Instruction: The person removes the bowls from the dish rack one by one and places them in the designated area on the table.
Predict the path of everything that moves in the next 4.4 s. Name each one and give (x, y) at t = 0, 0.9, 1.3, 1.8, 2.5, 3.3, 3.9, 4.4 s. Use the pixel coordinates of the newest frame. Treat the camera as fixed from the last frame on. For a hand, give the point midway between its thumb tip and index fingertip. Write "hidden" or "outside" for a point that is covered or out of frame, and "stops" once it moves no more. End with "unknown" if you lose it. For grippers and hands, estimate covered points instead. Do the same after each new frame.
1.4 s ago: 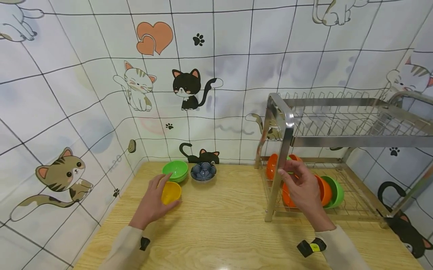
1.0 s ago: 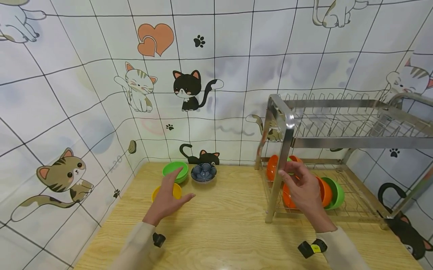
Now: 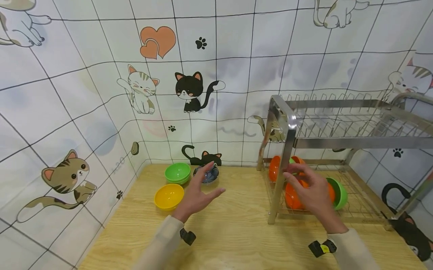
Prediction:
green plastic bowl: (340, 194) (340, 194) (340, 194) (340, 194) (340, 194) (332, 191) (336, 188) (342, 179)
left hand: (221, 176) (256, 172) (270, 167) (285, 163) stops
right hand: (289, 172) (321, 168) (337, 170) (352, 178) (346, 188) (348, 188) (349, 187) (356, 180)

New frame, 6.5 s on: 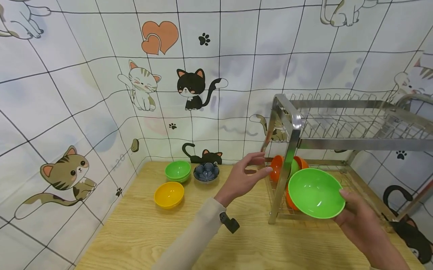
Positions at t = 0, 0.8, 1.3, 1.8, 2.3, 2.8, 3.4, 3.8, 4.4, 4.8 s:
green plastic bowl: hidden hidden (263, 204) (253, 205) (250, 204) (243, 195) (221, 178) (204, 167) (185, 160) (177, 159)
left hand: (270, 162) (246, 177) (250, 203) (246, 223) (242, 223) (236, 216) (219, 197) (205, 184) (188, 174) (181, 171)

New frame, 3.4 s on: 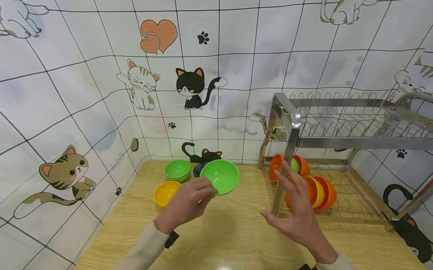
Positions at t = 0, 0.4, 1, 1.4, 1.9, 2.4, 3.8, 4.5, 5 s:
green plastic bowl: (220, 177) (204, 167) (185, 160) (177, 158) (178, 161) (179, 164) (179, 167) stops
left hand: (218, 196) (204, 183) (188, 173) (181, 170) (181, 170) (182, 174) (185, 175) (186, 162) (195, 159)
right hand: (273, 193) (287, 179) (288, 170) stops

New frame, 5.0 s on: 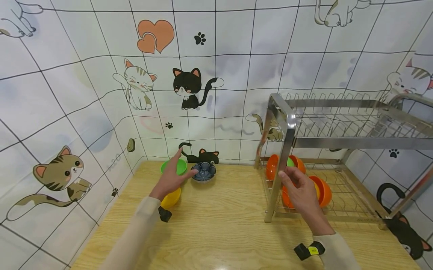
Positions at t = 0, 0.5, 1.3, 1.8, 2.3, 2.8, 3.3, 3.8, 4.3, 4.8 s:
left hand: (191, 159) (209, 161) (237, 169) (256, 171) (272, 170) (282, 166) (287, 166) stops
right hand: (283, 172) (283, 174) (283, 175) (287, 176) (295, 176) (325, 172) (337, 179) (335, 188) stops

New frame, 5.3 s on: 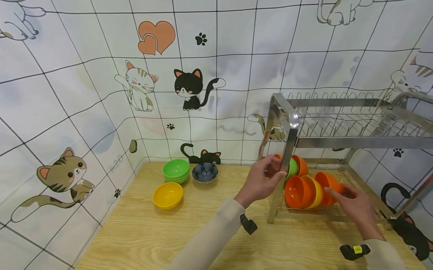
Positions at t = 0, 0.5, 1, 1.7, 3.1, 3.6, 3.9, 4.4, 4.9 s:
orange plastic bowl: (329, 188) (339, 182) (337, 175) (320, 178) (279, 203) (264, 200) (259, 200) (253, 200) (241, 192)
left hand: (288, 170) (288, 170) (287, 171) (287, 172) (263, 189) (259, 218) (254, 220) (249, 220) (241, 212)
right hand: (340, 186) (350, 182) (352, 177) (337, 177) (293, 191) (276, 187) (272, 188) (268, 191) (268, 189)

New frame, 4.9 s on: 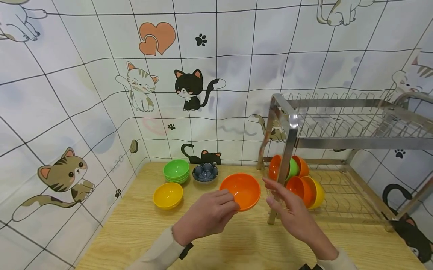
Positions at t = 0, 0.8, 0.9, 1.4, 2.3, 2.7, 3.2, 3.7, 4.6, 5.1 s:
orange plastic bowl: (240, 192) (214, 189) (211, 190) (205, 193) (200, 196) stops
left hand: (241, 212) (220, 206) (217, 207) (210, 209) (205, 211) (208, 207) (223, 194) (245, 183) (278, 173) (287, 171)
right hand: (268, 189) (289, 177) (290, 173) (288, 169) (287, 171) (287, 172) (287, 172) (287, 173) (292, 174) (305, 174)

